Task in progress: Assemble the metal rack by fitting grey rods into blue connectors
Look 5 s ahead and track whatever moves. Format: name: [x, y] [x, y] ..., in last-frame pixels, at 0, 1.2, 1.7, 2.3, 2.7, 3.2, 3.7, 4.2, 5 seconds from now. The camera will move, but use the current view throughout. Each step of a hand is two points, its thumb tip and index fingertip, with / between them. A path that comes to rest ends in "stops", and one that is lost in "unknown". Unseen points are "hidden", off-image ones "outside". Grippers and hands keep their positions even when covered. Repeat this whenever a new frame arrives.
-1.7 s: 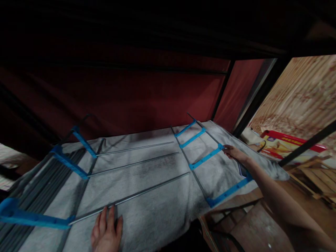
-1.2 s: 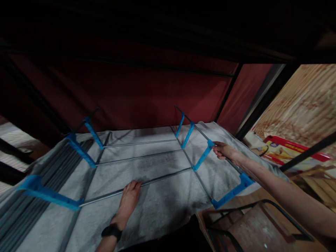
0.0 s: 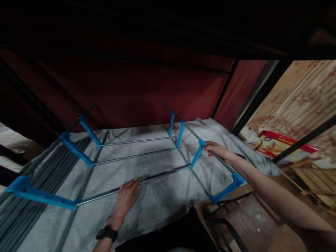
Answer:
ladder-like rack side frame with blue connectors: [197, 155] [200, 155] [199, 156] [197, 158] [197, 156] [194, 152] [202, 156] [205, 161] [204, 165]
left hand: [136, 186]/[141, 182] [137, 185]/[142, 181] [135, 188]/[142, 182] [136, 189]/[142, 181] [142, 184]/[142, 175] [136, 171]/[136, 164] [139, 150]/[141, 146] [149, 141]/[152, 140] [149, 140]/[152, 138]
right hand: [204, 150]/[204, 148] [207, 146]/[206, 141] [203, 147]/[200, 142] [199, 148]/[197, 144] [210, 143]/[205, 145] [188, 177]/[185, 169] [178, 142]/[180, 139] [179, 142]/[178, 145] [179, 144]/[178, 146]

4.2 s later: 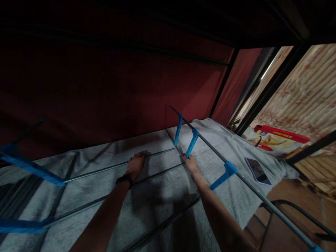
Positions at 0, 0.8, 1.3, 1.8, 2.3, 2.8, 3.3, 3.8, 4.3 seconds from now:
ladder-like rack side frame with blue connectors: [222, 178] [221, 185] [227, 183] [223, 184] [223, 183] [225, 183] [224, 183] [222, 184] [220, 183]

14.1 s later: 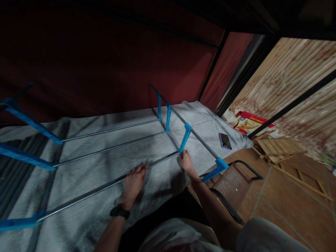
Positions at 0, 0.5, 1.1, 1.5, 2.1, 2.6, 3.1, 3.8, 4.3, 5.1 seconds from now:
ladder-like rack side frame with blue connectors: [185, 139] [185, 139] [191, 140] [193, 140] [196, 142] [184, 140] [189, 142] stops
rack frame with three grey crossbars: [55, 166] [55, 166] [62, 164] [57, 164] [65, 165] [44, 170] [58, 169] [61, 168] [63, 168] [57, 169]
left hand: [141, 173]/[148, 166] [141, 173]/[148, 166] [148, 174]/[154, 166] [149, 174]/[156, 166] [151, 177]/[158, 167] [140, 175]/[148, 166] [143, 182]/[151, 169] [123, 201]/[123, 190] [122, 200]/[117, 191] [122, 203]/[119, 191]
right hand: [183, 157]/[179, 153] [182, 157]/[179, 154] [186, 156]/[184, 154] [186, 156]/[185, 155] [188, 157]/[187, 156] [180, 155]/[178, 152] [184, 157]/[182, 155] stops

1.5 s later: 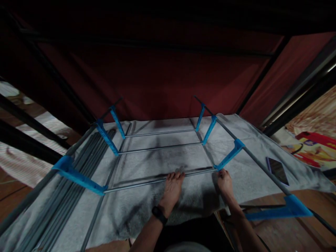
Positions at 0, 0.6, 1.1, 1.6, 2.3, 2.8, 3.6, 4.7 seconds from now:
ladder-like rack side frame with blue connectors: [229, 157] [232, 161] [217, 154] [223, 159] [221, 158] [219, 157] [221, 160] hidden
left hand: [178, 181]/[184, 174] [179, 184]/[186, 177] [169, 179]/[177, 172] [171, 187]/[179, 176] [153, 199]/[154, 188] [153, 198]/[150, 187] [152, 200]/[151, 188] [146, 190]/[147, 183]
right hand: [218, 173]/[216, 171] [220, 175]/[219, 174] [211, 170]/[209, 167] [215, 174]/[213, 171] [216, 175]/[214, 172] stops

